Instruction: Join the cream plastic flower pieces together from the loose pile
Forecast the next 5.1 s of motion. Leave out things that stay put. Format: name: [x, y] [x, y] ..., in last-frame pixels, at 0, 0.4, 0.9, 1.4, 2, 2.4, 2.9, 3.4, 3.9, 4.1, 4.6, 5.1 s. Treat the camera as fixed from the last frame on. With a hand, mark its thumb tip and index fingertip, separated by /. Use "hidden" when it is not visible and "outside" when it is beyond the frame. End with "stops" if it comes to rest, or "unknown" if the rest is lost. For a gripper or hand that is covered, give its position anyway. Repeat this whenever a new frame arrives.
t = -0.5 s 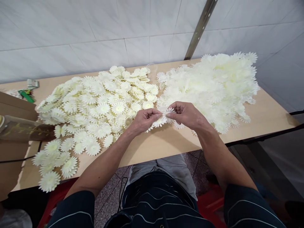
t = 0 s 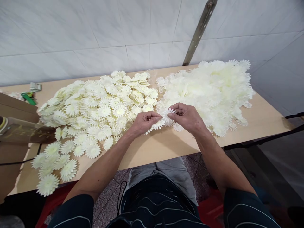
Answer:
stack of cream plastic flower pieces: [158, 123] [158, 122] [158, 123] [158, 125] [159, 124] [161, 119] [158, 113] stops
left hand: [162, 118]/[161, 119] [161, 118]/[160, 119] [163, 119]/[158, 118] [163, 119]/[158, 122] [164, 119]/[160, 121] [161, 118]/[160, 113] [157, 114]/[154, 112] [157, 110]/[155, 110] [158, 110]/[155, 115] [156, 110]/[153, 115] [154, 108]/[151, 113] [155, 111]/[155, 114]
right hand: [166, 114]/[169, 112] [165, 112]/[169, 110] [163, 109]/[166, 103] [163, 111]/[162, 109] [168, 111]/[168, 107] [185, 102]/[182, 100] [156, 113]/[159, 115] [154, 109]/[164, 116] [153, 111]/[164, 116] [152, 113]/[163, 117] [173, 102]/[174, 107] [155, 111]/[157, 112]

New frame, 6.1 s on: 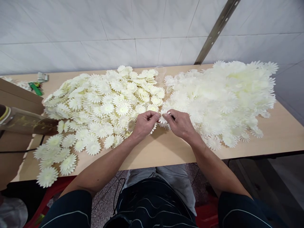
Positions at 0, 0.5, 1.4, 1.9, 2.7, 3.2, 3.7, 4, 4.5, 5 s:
stack of cream plastic flower pieces: [162, 118] [162, 115] [155, 120] [155, 120] [163, 115] [164, 115] [162, 115] [160, 115] [162, 116] [161, 113]
left hand: [163, 113]/[159, 118] [163, 112]/[159, 117] [160, 108]/[156, 116] [161, 109]/[158, 116] [163, 113]/[160, 118] [165, 114]/[160, 115] [165, 113]/[161, 119] [163, 111]/[159, 118] [163, 111]/[158, 118] [158, 110]/[157, 116]
right hand: [162, 112]/[173, 122] [161, 111]/[165, 117] [164, 114]/[178, 121] [172, 106]/[179, 119] [167, 107]/[175, 120] [168, 106]/[178, 119] [164, 110]/[166, 110] [161, 114]/[162, 113] [167, 108]/[168, 114] [199, 97]/[197, 99]

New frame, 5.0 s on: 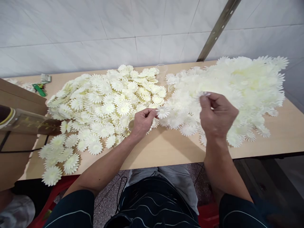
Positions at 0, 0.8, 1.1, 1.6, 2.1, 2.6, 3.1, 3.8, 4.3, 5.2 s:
stack of cream plastic flower pieces: [162, 112] [163, 118] [161, 117] [164, 115] [166, 117] [163, 115] [166, 119] [162, 116] [163, 120] [161, 122]
thin white plastic flower layer: hidden hidden hidden hidden hidden hidden hidden hidden [166, 112] [260, 106]
left hand: [159, 110]/[158, 115] [163, 112]/[161, 118] [162, 111]/[160, 118] [168, 116]/[163, 118] [167, 116]/[163, 123] [162, 111]/[158, 118] [165, 115]/[160, 121] [162, 112]/[161, 112] [167, 114]/[162, 119] [166, 115]/[160, 119]
right hand: [201, 96]/[199, 98] [162, 112]/[173, 120] [184, 97]/[191, 115] [166, 108]/[177, 121] [173, 103]/[178, 116] [185, 101]/[188, 111] [178, 106]/[185, 119] [163, 109]/[171, 117] [164, 112]/[171, 122] [253, 109]/[248, 103]

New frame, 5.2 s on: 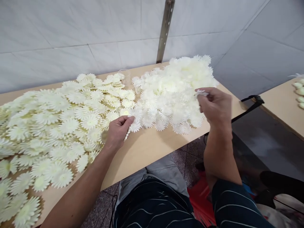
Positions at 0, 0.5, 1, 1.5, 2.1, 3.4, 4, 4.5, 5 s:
stack of cream plastic flower pieces: [134, 125] [141, 130] [142, 123] [141, 120] [137, 121] [145, 132] [142, 107] [142, 117] [140, 116]
thin white plastic flower layer: hidden hidden hidden hidden [143, 118] [238, 92] hidden hidden hidden
left hand: [136, 117]/[133, 123] [142, 121]/[139, 128] [140, 120]/[140, 121] [137, 120]/[136, 117] [136, 118]/[133, 116] [151, 115]/[151, 118] [142, 98]/[145, 103] [133, 98]/[139, 107] [142, 112]/[138, 116]
right hand: [198, 96]/[195, 92] [159, 111]/[160, 110] [148, 115]/[159, 123] [173, 98]/[176, 95] [139, 112]/[152, 121] [234, 91]/[220, 93] [170, 112]/[166, 112] [144, 113]/[148, 117] [139, 114]/[147, 118]

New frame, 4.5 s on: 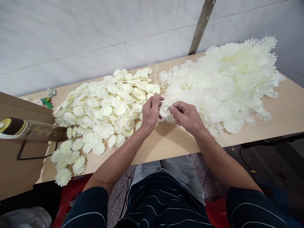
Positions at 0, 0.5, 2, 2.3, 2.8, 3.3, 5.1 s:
stack of cream plastic flower pieces: [165, 110] [163, 109] [154, 112] [156, 112] [156, 112] [156, 112] [150, 109]
left hand: [159, 90]/[164, 101] [166, 104]/[161, 109] [154, 108]/[152, 114] [156, 109]/[153, 115] [154, 108]/[153, 112] [154, 108]/[155, 112] [148, 104]/[148, 116]
right hand: [168, 107]/[171, 112] [163, 107]/[170, 113] [152, 109]/[152, 106] [158, 100]/[161, 105] [199, 92]/[197, 90] [155, 109]/[159, 111] unknown

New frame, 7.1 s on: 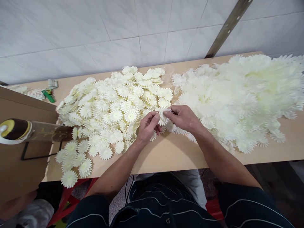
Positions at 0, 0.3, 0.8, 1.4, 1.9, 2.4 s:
stack of cream plastic flower pieces: [162, 117] [161, 117] [163, 119] [164, 122] [168, 123] [164, 120]
thin white plastic flower layer: hidden [172, 108] [222, 107] [265, 83] hidden hidden
left hand: [163, 115]/[161, 115] [165, 117]/[160, 115] [165, 116]/[161, 117] [164, 116]/[163, 119] [167, 118]/[165, 121] [162, 115]/[162, 118]
right hand: [163, 112]/[172, 119] [166, 108]/[172, 114] [214, 106]/[216, 110] [253, 86]/[267, 84] [182, 112]/[184, 111] [162, 115]/[176, 123]

